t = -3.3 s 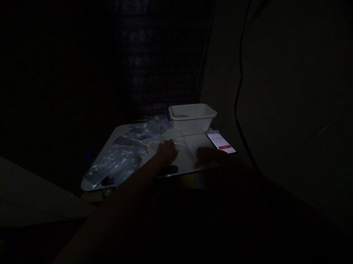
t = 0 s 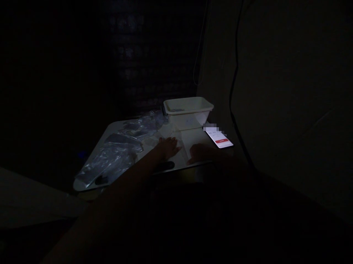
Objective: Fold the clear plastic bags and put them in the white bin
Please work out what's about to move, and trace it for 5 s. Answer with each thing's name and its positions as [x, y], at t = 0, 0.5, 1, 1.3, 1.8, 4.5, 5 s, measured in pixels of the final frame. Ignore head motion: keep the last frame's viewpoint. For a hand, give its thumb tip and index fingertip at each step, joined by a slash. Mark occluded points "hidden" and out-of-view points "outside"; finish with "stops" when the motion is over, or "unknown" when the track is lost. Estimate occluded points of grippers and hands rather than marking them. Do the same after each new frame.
right hand: [187, 165]/[193, 158] [188, 169]/[191, 164] [189, 168]/[191, 169] [187, 145]/[190, 147] [189, 166]/[193, 159] [183, 145]/[181, 146] [182, 145]/[180, 145]

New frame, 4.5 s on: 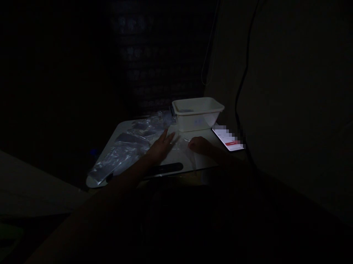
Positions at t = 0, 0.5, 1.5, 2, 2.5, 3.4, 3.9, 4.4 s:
clear plastic bag: [178, 149] [178, 147] [182, 147] [181, 148] [181, 148] [182, 149] [183, 148] [186, 147]
left hand: [169, 147]/[175, 133] [167, 144]/[169, 129] [178, 157]/[177, 146] [182, 158]/[180, 147] [184, 157]/[182, 148] [179, 168]/[178, 144] [174, 179]/[181, 157] [178, 156]/[178, 157]
right hand: [191, 146]/[189, 147] [190, 146]/[187, 146] [191, 136]/[190, 136] [192, 139]/[187, 134] [182, 147]/[183, 139] [194, 140]/[191, 135] [195, 140]/[192, 136] [193, 138]/[189, 138]

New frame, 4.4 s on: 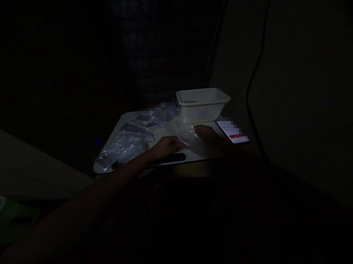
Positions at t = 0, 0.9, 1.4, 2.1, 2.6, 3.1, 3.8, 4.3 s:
clear plastic bag: [189, 138] [186, 128] [183, 128] [181, 132] [181, 135] stops
left hand: [181, 146]/[181, 148] [175, 124]/[174, 126] [173, 122]/[172, 128] [172, 139]/[171, 139] [173, 142]/[170, 143] [170, 144]/[169, 147] [168, 143]/[165, 142] [187, 154]/[187, 142]
right hand: [196, 130]/[192, 129] [197, 137]/[191, 136] [194, 137]/[194, 139] [196, 134]/[192, 136] [194, 137]/[194, 140] unknown

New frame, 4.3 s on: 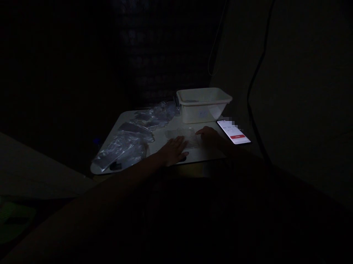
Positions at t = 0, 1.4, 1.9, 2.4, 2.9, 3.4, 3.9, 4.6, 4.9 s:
left hand: [187, 154]/[187, 142] [176, 146]/[173, 136] [177, 147]/[174, 137] [178, 141]/[176, 132] [183, 144]/[179, 135] unknown
right hand: [203, 135]/[196, 134] [195, 143]/[199, 146] [198, 147]/[207, 147] [203, 129]/[200, 132] [182, 140]/[184, 133] [186, 140]/[188, 132] [187, 139]/[187, 133] [192, 136]/[187, 131] [199, 125]/[198, 123]

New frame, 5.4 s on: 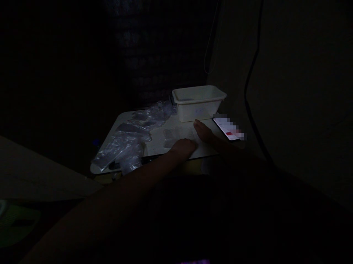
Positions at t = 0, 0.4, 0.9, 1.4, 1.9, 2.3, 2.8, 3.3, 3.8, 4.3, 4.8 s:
clear plastic bag: [179, 136] [179, 136] [185, 130] [180, 135] [179, 136] [179, 128] [182, 133] [185, 138] [182, 140] stops
left hand: [191, 149]/[192, 151] [193, 148]/[192, 149] [172, 117]/[179, 117] [173, 120]/[175, 124] [174, 130]/[174, 130] [171, 129]/[169, 130] [168, 132]/[171, 129] [170, 132]/[174, 131] [177, 145]/[176, 135] stops
right hand: [195, 124]/[195, 121] [194, 125]/[193, 122] [209, 112]/[193, 120] [191, 126]/[191, 125] [193, 127]/[191, 126] [194, 130]/[192, 129] [195, 131]/[192, 128] [198, 129]/[195, 126] [175, 140]/[173, 132] [171, 142]/[173, 135] [179, 141]/[180, 133]

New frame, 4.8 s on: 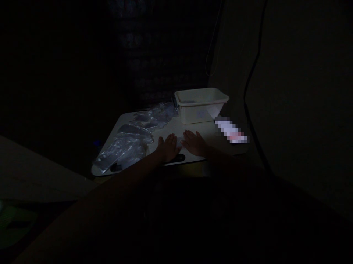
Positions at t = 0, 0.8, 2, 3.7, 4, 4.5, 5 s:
clear plastic bag: [183, 142] [184, 142] [185, 142] [178, 130] [181, 130] [181, 128] [182, 133]
left hand: [180, 148]/[177, 138] [180, 147]/[177, 138] [180, 148]/[176, 137] [177, 128]/[177, 129] [177, 130]/[175, 131] [175, 131]/[174, 130] [171, 133]/[176, 130]
right hand: [181, 142]/[182, 135] [193, 139]/[193, 132] [191, 132]/[192, 132] [188, 124]/[182, 133] [180, 132]/[182, 131] unknown

